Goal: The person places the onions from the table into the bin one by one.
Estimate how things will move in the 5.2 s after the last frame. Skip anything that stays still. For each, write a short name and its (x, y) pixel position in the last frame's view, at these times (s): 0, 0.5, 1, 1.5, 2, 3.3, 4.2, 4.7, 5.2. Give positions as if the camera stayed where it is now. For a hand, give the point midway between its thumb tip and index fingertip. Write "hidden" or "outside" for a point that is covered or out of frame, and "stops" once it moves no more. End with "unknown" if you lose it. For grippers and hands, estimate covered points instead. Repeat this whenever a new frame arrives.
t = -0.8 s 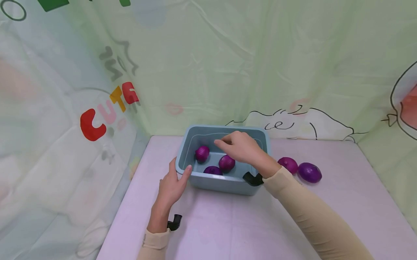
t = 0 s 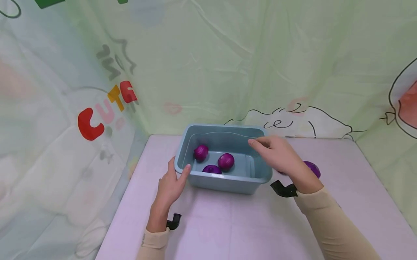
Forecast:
violet onion with pale underside: (313, 169) (313, 169) (313, 169) (313, 169) (313, 169) (306, 169) (317, 145) (300, 133) (270, 127)
right hand: (259, 145) (284, 140) (302, 142) (314, 145) (321, 148) (315, 169) (325, 143) (307, 130) (277, 124)

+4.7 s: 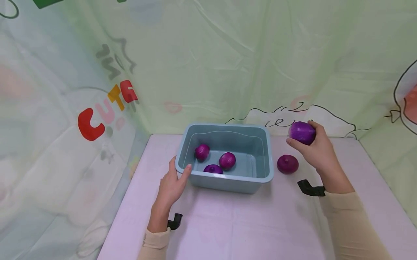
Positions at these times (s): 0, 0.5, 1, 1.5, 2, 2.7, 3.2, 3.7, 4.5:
violet onion with pale underside: (302, 133) (272, 127) (243, 120) (223, 122) (209, 127) (202, 132) (197, 137) stops
right hand: (310, 129) (279, 123) (249, 119) (231, 122) (216, 127) (211, 133) (208, 139) stops

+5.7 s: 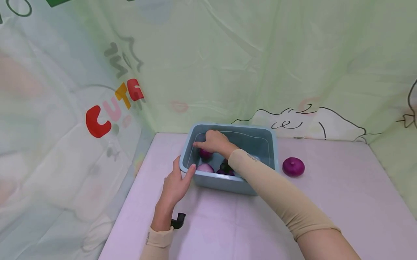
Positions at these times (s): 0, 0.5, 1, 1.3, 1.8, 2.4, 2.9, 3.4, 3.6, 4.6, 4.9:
right hand: (210, 147) (210, 144) (212, 137) (213, 136) (227, 135) (256, 133) (281, 129) (301, 133) (306, 137) (305, 155) (302, 159)

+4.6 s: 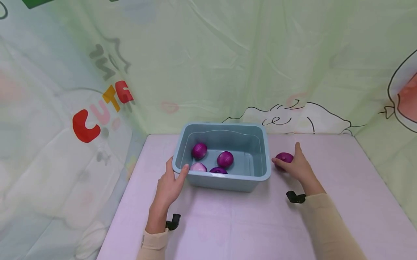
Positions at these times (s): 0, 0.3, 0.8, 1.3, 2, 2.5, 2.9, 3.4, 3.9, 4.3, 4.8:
magenta onion: (284, 160) (283, 160) (282, 160) (282, 161) (296, 138) (286, 129) (270, 119) (249, 107) (229, 110) (214, 116) (204, 125)
right hand: (295, 150) (292, 154) (292, 158) (292, 159) (306, 135) (295, 126) (279, 116) (256, 107) (236, 109) (222, 116) (212, 126)

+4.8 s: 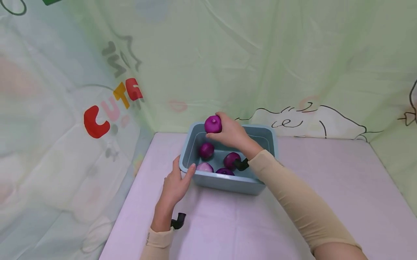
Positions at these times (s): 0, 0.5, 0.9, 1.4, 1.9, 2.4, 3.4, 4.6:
magenta onion: (214, 125) (207, 134) (204, 137) (202, 138) (202, 137) (205, 153) stops
right hand: (221, 126) (216, 136) (214, 141) (211, 144) (211, 144) (213, 142) (219, 149) (215, 147)

